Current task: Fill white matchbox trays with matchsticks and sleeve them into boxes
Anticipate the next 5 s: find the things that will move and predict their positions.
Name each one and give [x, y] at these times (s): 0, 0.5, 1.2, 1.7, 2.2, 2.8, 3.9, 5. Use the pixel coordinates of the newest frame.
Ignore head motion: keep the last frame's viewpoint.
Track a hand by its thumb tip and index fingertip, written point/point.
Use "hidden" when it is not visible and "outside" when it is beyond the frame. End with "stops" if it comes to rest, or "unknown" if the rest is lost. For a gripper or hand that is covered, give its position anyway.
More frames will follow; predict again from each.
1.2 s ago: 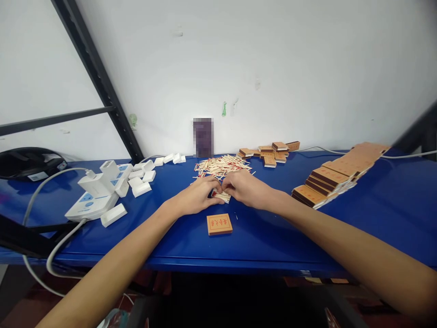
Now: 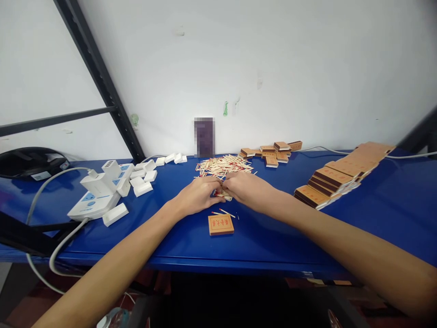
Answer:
left hand: [225, 201]/[220, 197] [229, 201]/[220, 188] [220, 189]/[220, 187] [218, 207]/[220, 208] [212, 214]/[209, 214] [220, 193]/[219, 187] [210, 177]/[212, 178] [212, 182]/[218, 183]
right hand: [230, 190]/[228, 193] [227, 191]/[226, 189] [226, 185]/[224, 187] [235, 213]/[236, 214] [247, 211]/[249, 215] [238, 189]/[235, 187] [228, 179]/[221, 176] [222, 184]/[218, 182]

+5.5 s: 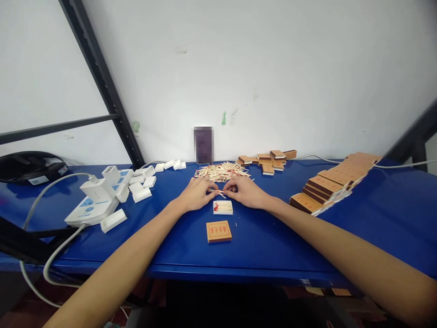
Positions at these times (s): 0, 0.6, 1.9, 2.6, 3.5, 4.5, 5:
left hand: [219, 191]/[218, 192] [212, 189]/[215, 194] [210, 192]/[209, 190] [201, 198]/[206, 196] [208, 195]/[216, 199] [206, 197]/[212, 198] [217, 198]/[214, 199]
right hand: [225, 192]/[223, 195] [245, 169]/[240, 173] [226, 190]/[219, 188] [224, 193]/[222, 196] [224, 195]/[214, 194] [226, 201]/[224, 202] [222, 201]/[222, 203]

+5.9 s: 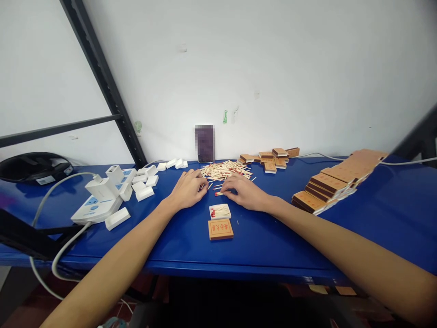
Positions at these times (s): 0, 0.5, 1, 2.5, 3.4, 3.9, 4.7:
left hand: [207, 186]/[207, 188] [207, 186]/[206, 189] [204, 184]/[211, 183] [213, 183]/[214, 186] [211, 195]/[212, 197] [210, 181]/[217, 177] [219, 194]/[219, 194]
right hand: [223, 192]/[221, 195] [222, 189]/[220, 192] [221, 194]/[218, 197] [222, 186]/[218, 180] [228, 186]/[219, 182] [222, 199]/[214, 190] [225, 196]/[222, 196]

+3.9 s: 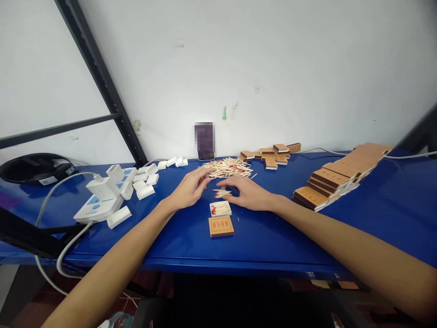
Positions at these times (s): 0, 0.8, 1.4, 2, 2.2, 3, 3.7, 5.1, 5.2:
white matchbox tray: [221, 209] [221, 209] [221, 209] [221, 209] [221, 209] [223, 203] [221, 199] stops
small bunch of matchsticks: [222, 193] [224, 191] [223, 193] [220, 205] [220, 205] hidden hidden hidden hidden
left hand: [211, 179]/[217, 175] [219, 192]/[220, 192] [221, 194]/[219, 195] [218, 204]/[218, 203] [215, 195]/[219, 192] [212, 197]/[207, 197] [215, 197]/[218, 200] [216, 206]/[217, 198] [216, 206]/[217, 198]
right hand: [223, 196]/[215, 188] [226, 193]/[223, 194] [221, 194]/[221, 196] [221, 208]/[222, 210] [223, 208]/[221, 208] [226, 206]/[227, 206] [228, 184]/[230, 188] [224, 194]/[223, 198] [223, 194]/[222, 198]

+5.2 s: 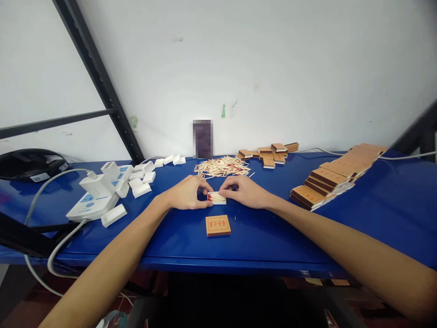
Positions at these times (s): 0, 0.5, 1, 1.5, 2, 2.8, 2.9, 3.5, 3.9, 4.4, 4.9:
small bunch of matchsticks: hidden hidden hidden [208, 183] [220, 186] stops
left hand: [213, 205]/[214, 197] [203, 176]/[204, 173] [203, 184]/[200, 181] [198, 184]/[201, 185] [208, 182]/[211, 182] [213, 187]/[216, 186] [212, 186]/[216, 186] [212, 186]/[217, 188] [214, 187]/[214, 190] [214, 187]/[224, 188] [213, 185]/[217, 184]
right hand: [221, 193]/[220, 196] [231, 181]/[228, 182] [248, 178]/[246, 179] [234, 182]/[232, 186] [232, 184]/[224, 183] [233, 182]/[236, 187] [233, 181]/[236, 185] [228, 187]/[229, 188] [230, 186]/[233, 188] [223, 182]/[227, 186] [228, 185]/[225, 187]

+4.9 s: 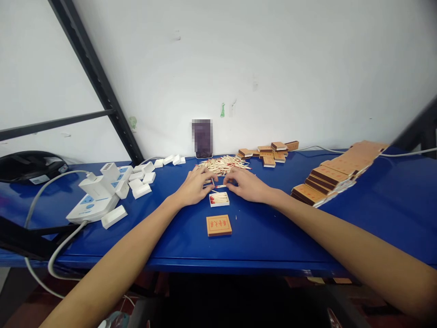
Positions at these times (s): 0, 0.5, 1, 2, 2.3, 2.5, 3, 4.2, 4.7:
small bunch of matchsticks: [221, 187] [224, 192] [221, 193] [217, 194] [216, 191] [218, 191] [221, 186] [217, 199] hidden
left hand: [214, 185]/[217, 183] [215, 190]/[217, 191] [209, 183]/[211, 183] [210, 186]/[211, 189] [215, 182]/[214, 182] [209, 181]/[215, 182] [206, 186]/[225, 184] [220, 200]/[214, 200] [214, 209]/[214, 198]
right hand: [228, 184]/[225, 186] [232, 189]/[227, 192] [227, 191]/[220, 193] [221, 192]/[220, 193] [218, 191]/[217, 191] [223, 190]/[222, 192] [226, 187]/[225, 190] [221, 200]/[223, 200] [221, 199]/[220, 199]

